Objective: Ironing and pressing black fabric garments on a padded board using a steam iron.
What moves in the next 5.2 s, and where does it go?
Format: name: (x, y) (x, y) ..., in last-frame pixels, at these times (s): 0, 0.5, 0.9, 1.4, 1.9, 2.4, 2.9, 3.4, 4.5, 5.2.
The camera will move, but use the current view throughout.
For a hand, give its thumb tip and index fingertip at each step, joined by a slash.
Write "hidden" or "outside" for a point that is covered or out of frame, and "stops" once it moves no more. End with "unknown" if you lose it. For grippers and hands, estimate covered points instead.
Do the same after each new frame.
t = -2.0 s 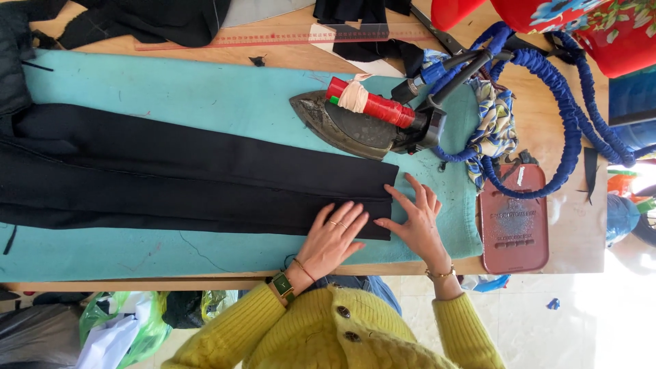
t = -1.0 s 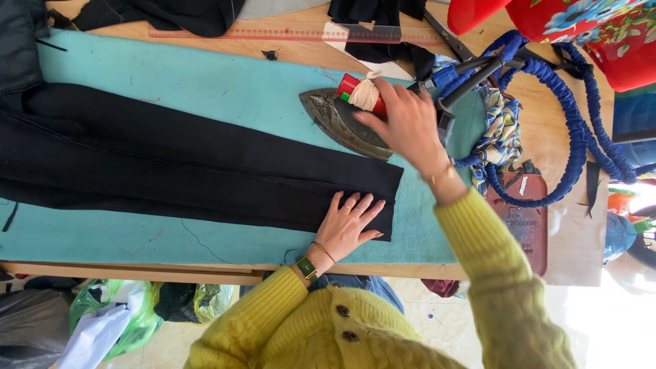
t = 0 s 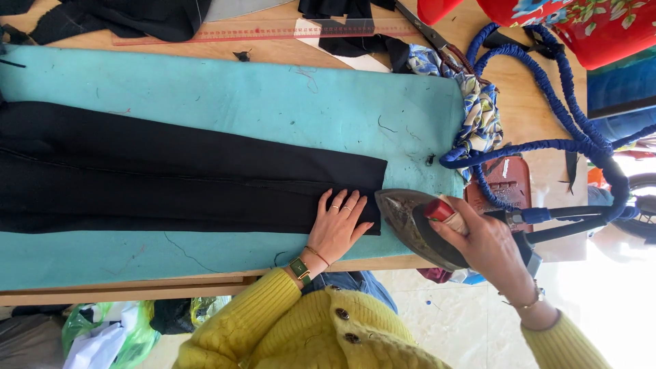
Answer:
steam iron with red handle: (446, 228) (434, 235) (419, 226) (353, 207) (271, 199) (220, 198) (206, 205) (173, 219) (173, 219) (135, 193)
left hand: (373, 224)/(366, 198) (372, 223)/(366, 198) (358, 219)/(349, 193) (282, 205)/(264, 179) (202, 194)/(180, 171) (115, 187)/(79, 157) (54, 201)/(6, 191) (88, 204)/(43, 183) (113, 187)/(95, 164) (51, 180)/(24, 158)
right hand: (434, 228)/(445, 208) (427, 237)/(437, 221) (410, 227)/(423, 211) (346, 209)/(358, 193) (264, 198)/(279, 181) (224, 197)/(241, 174) (229, 189)/(241, 171) (61, 139)/(37, 140) (99, 173)/(84, 140) (159, 186)/(179, 166)

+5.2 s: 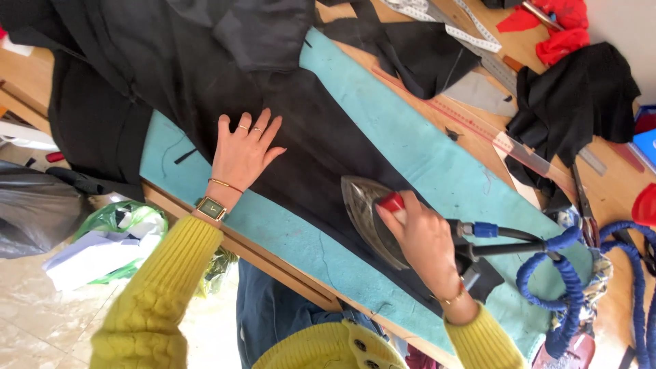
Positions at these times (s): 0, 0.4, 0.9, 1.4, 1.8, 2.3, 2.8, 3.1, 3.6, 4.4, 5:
steam iron with red handle: (396, 223) (339, 177) (315, 148) (419, 248) (404, 233) (354, 178) (456, 277) (505, 318) (529, 359) outside outside
left hand: (285, 147)/(279, 119) (267, 134)/(264, 109) (272, 127)/(267, 108) (261, 183)/(252, 169) (285, 178)/(279, 157) (300, 175)/(293, 156) (354, 199)/(353, 180) (395, 218)/(398, 201) (434, 282)/(445, 260) (468, 330)/(483, 309) (472, 324)/(481, 310)
right hand: (382, 214)/(399, 206) (318, 158)/(343, 147) (283, 117)/(309, 102) (403, 238)/(425, 224) (386, 220)/(403, 211) (326, 149)/(348, 135) (448, 273)/(461, 257) (501, 318)/(515, 307) (536, 349)/(541, 345) outside outside

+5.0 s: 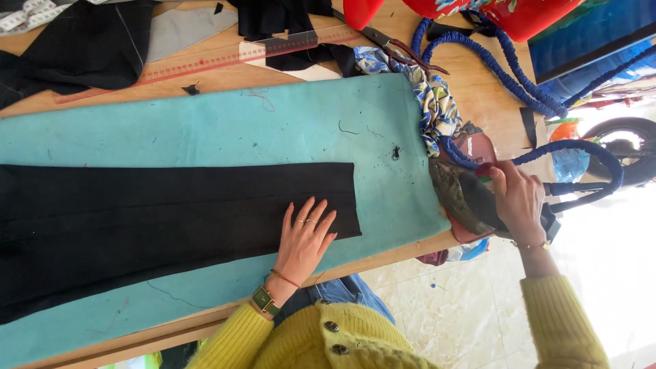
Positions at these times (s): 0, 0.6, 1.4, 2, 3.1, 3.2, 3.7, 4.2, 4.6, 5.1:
black trousers: (123, 228) (123, 228) (109, 228) (104, 229) (84, 228) (81, 230) (72, 235) (70, 238) (77, 239) (69, 236)
left hand: (334, 232)/(334, 213) (331, 214)/(329, 201) (327, 204)/(321, 206) (314, 225)/(309, 212) (298, 233)/(293, 229) (302, 245)/(298, 243) (280, 249)/(277, 244) (287, 242)/(300, 242) (295, 235)/(301, 220) (317, 157)/(322, 165)
right hand: (494, 167)/(493, 171) (355, 221)/(356, 204) (332, 240)/(325, 229) (327, 177)/(321, 186) (305, 176)/(301, 187) (306, 179)/(304, 190) (325, 189)/(322, 188) (328, 165)/(328, 173) (350, 184)/(343, 184) (324, 231)/(334, 231)

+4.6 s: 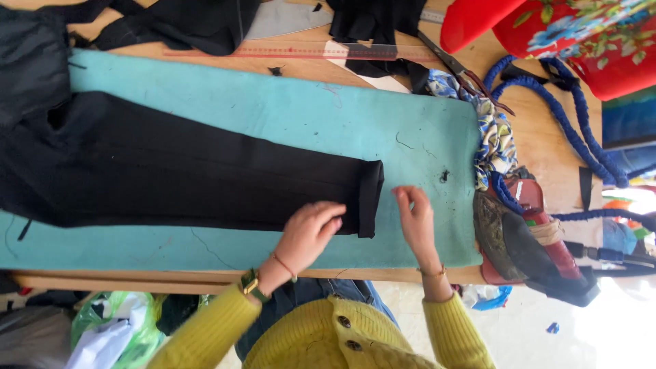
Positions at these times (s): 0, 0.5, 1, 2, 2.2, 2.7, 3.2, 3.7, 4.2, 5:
black trousers: (159, 169) (155, 164) (159, 160) (163, 153) (167, 151) (174, 156) (176, 158) (175, 155) (176, 156) (172, 164)
left hand: (338, 223)/(347, 211) (375, 158)/(377, 167) (388, 154)/(394, 155) (283, 138)/(276, 133) (298, 141)/(303, 128) (398, 172)/(410, 167) (394, 164)/(398, 160) (396, 166)/(391, 164) (406, 167)/(399, 157) (372, 205)/(386, 186)
right hand: (400, 191)/(393, 189) (366, 227)/(375, 230) (378, 218)/(391, 209) (410, 169)/(410, 168) (412, 204)/(406, 205) (379, 224)/(388, 222) (388, 223)/(392, 228) (389, 214)/(394, 222) (393, 216)/(405, 213) (408, 218)/(421, 194)

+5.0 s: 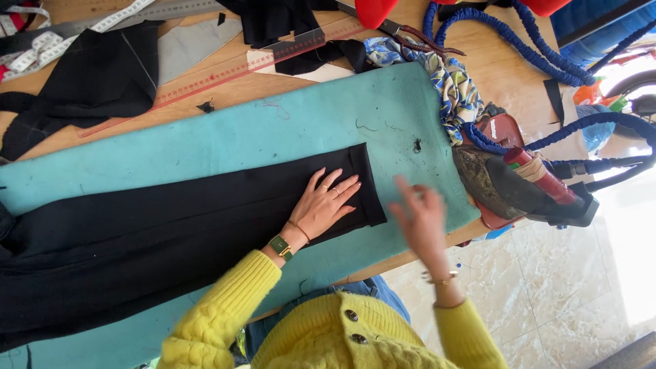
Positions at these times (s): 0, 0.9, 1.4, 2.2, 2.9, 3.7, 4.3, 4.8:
steam iron with red handle: (521, 184) (477, 235) (433, 236) (394, 176) (442, 253) (517, 187) stops
black trousers: (133, 248) (133, 248) (133, 248) (133, 248) (133, 248) (133, 248) (150, 249) (149, 252)
left hand: (353, 206)/(360, 183) (352, 190)/(356, 186) (350, 188)/(357, 177) (335, 144)/(341, 137) (342, 163)/(353, 158) (231, 192)/(229, 173) (176, 199)/(173, 191) (177, 281)/(178, 278)
right hand: (393, 205)/(397, 179) (475, 216)/(487, 212) (419, 237)/(433, 220) (378, 161)/(398, 149) (432, 257)/(447, 235) (516, 154)/(527, 157) (358, 156)/(354, 147) (370, 203)/(372, 201)

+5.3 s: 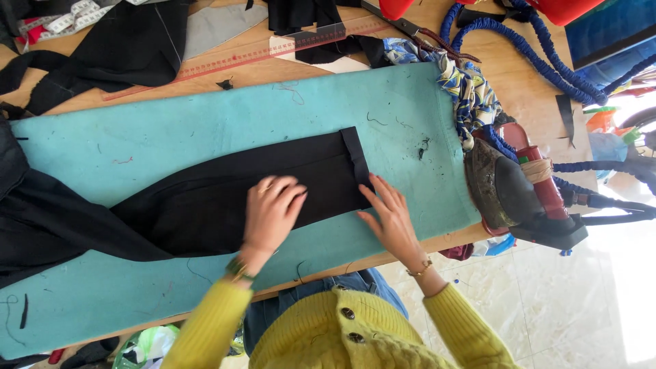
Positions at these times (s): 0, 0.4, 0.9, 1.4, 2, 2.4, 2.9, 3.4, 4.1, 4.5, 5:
steam iron with red handle: (521, 193) (521, 193) (521, 193) (521, 193) (521, 193) (521, 193) (521, 193) (515, 189) (428, 206) (421, 233) (396, 201)
left hand: (304, 195)/(302, 191) (347, 147)/(336, 149) (338, 146)/(331, 146) (343, 131)/(338, 135) (343, 128)/(337, 131) (348, 128)/(339, 129) (349, 163)/(341, 132) (351, 160)/(339, 133) (342, 144)/(339, 130) (335, 134)/(339, 131) (341, 143)/(337, 133)
right hand: (359, 209)/(360, 186) (334, 220)/(336, 197) (359, 157)/(361, 157) (361, 155)/(357, 159) (352, 158)/(361, 161) (342, 193)/(345, 169) (373, 204)/(373, 179) (518, 168)/(532, 146) (419, 196)/(432, 180) (411, 229)/(425, 204) (381, 190)/(400, 174)

